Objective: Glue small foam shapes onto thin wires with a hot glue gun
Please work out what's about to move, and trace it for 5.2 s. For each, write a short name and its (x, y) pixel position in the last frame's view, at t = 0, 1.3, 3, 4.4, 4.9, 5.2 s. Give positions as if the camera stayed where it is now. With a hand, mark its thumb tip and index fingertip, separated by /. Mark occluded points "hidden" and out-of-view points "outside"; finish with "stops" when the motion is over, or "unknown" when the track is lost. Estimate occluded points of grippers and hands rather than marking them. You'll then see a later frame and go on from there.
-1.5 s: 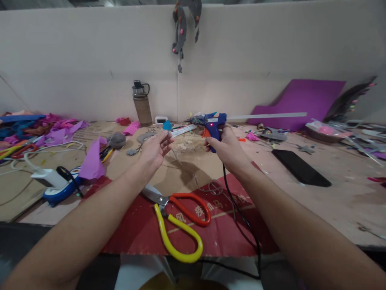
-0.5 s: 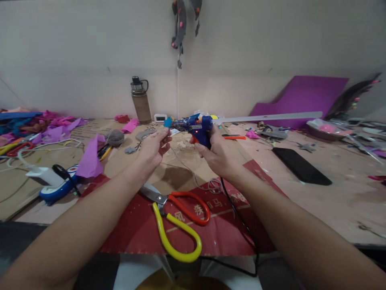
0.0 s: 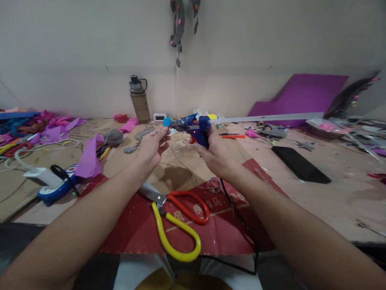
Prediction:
blue hot glue gun: (198, 127) (198, 128) (201, 126) (211, 135) (214, 133) (210, 133)
blue foam star on thin wire: (167, 122) (167, 122) (172, 130) stops
left hand: (169, 128)/(167, 130) (169, 128)/(168, 130) (173, 136)/(171, 138) stops
right hand: (196, 144)/(194, 129) (195, 144)/(192, 126) (197, 141)/(197, 132) (204, 151)/(209, 159) (206, 150)/(207, 154) (205, 150)/(209, 156)

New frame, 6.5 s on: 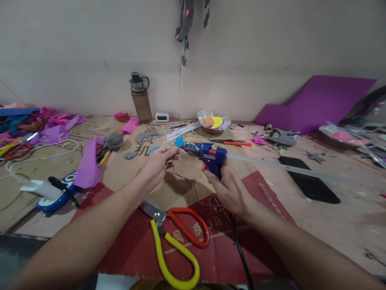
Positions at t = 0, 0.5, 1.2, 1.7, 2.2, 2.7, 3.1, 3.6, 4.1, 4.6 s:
blue hot glue gun: (210, 155) (211, 154) (217, 149) (219, 161) (221, 168) stops
left hand: (181, 148)/(179, 152) (180, 148)/(178, 152) (176, 145)/(173, 147) stops
right hand: (207, 169)/(205, 160) (206, 168)/(205, 159) (211, 160)/(213, 157) (222, 152)/(227, 161) (177, 146)/(187, 142) (179, 144)/(182, 148) (179, 143)/(181, 150) (180, 141)/(182, 151) (177, 144)/(179, 151) (178, 142)/(181, 148)

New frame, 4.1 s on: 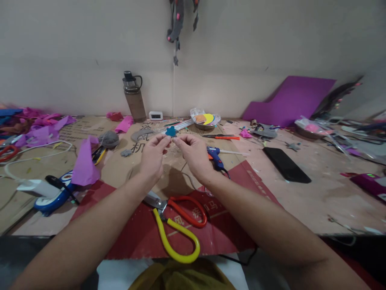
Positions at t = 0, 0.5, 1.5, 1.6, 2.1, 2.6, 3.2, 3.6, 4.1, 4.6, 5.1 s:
blue foam star on thin wire: (171, 131) (173, 131) (176, 144) (175, 145) (171, 142) (173, 141) (178, 150) (178, 157) (179, 156) (173, 145) (159, 133)
left hand: (172, 138)/(169, 140) (174, 138)/(171, 141) (178, 149)/(175, 151) (178, 151)/(174, 154) (175, 146)/(174, 148) (177, 145)/(175, 146) (179, 145)/(179, 143) (177, 157)/(175, 160) (179, 155)/(178, 157) (172, 143)/(171, 144) (158, 130)/(155, 131)
right hand: (174, 137)/(175, 145) (175, 136)/(177, 142) (181, 147)/(183, 149) (181, 148)/(182, 151) (181, 145)/(181, 143) (181, 142)/(181, 145) (184, 148)/(185, 151) (183, 153)/(182, 156) (184, 153)/(182, 154) (178, 148)/(178, 153) (171, 162)/(172, 166)

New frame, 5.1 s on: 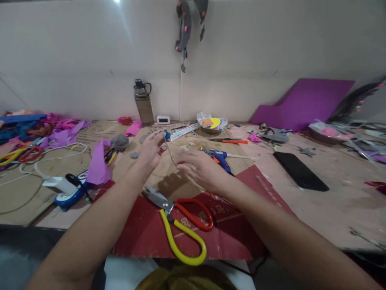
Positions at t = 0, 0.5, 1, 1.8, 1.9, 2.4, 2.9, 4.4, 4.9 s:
blue hot glue gun: (220, 158) (216, 157) (223, 138) (209, 145) (208, 144) (206, 147) (206, 148) (210, 147) (216, 154)
blue foam star on thin wire: (167, 135) (167, 138) (172, 140) (174, 142) (174, 142) (177, 144) (177, 144) (173, 143) (179, 145)
left hand: (166, 133)/(163, 134) (168, 135)/(166, 137) (171, 140)/(171, 142) (175, 141)/(170, 143) (176, 141)/(171, 143) (179, 143)/(174, 144) (179, 143)/(175, 143) (175, 141)/(171, 143) (180, 144)/(177, 145)
right hand: (179, 163)/(179, 167) (216, 162)/(219, 164) (216, 150)/(215, 147) (201, 154)/(199, 143) (200, 155)/(199, 143) (200, 156)/(200, 146) (200, 157)/(200, 146) (201, 155)/(202, 151) (212, 155)/(219, 159)

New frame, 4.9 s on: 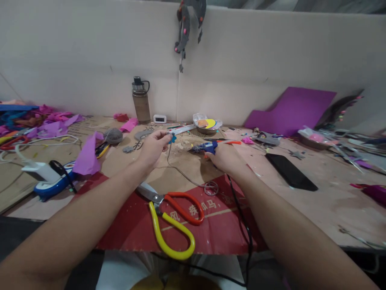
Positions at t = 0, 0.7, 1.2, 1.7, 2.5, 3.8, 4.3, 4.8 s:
blue hot glue gun: (209, 148) (217, 153) stops
blue foam star on thin wire: (173, 138) (174, 135) (178, 139) (179, 141) (181, 143) (182, 152) (183, 154) (179, 146)
left hand: (174, 137)/(171, 137) (172, 136)/(173, 135) (177, 137)/(175, 136) (179, 138)/(176, 137) (182, 140)/(179, 139) (182, 146)/(181, 150) (184, 150)/(183, 151) (179, 143)/(178, 143)
right hand: (206, 152)/(212, 155) (176, 139)/(180, 137) (182, 135)/(183, 141) (183, 134)/(185, 142) (184, 136)/(187, 142) (184, 144)/(183, 148) (183, 145)/(183, 151) (185, 145)/(185, 145)

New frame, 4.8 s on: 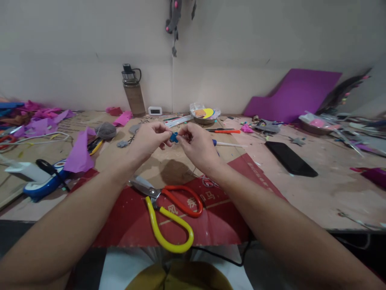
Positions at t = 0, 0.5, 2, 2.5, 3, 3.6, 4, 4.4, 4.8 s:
blue hot glue gun: (214, 143) (214, 143) (214, 143) (214, 143) (209, 141) (205, 140) (191, 118) (189, 126) (188, 128)
blue foam star on thin wire: (174, 138) (176, 136) (174, 135) (152, 122) (152, 121) (158, 124) (160, 126) (165, 127) (164, 127)
left hand: (173, 135)/(172, 135) (177, 133)/(174, 134) (175, 131)/(173, 133) (151, 121)/(148, 122) (150, 120)/(148, 120) (156, 122)/(153, 124) (157, 123)/(155, 125) (162, 125)/(160, 127) (162, 125)/(160, 127)
right hand: (180, 137)/(180, 137) (179, 134)/(183, 139) (178, 135)/(181, 133) (168, 148)/(166, 154) (187, 143)/(189, 152) (206, 148)/(206, 150) (187, 135)/(187, 125) (187, 143)/(186, 136) (187, 146)/(185, 139)

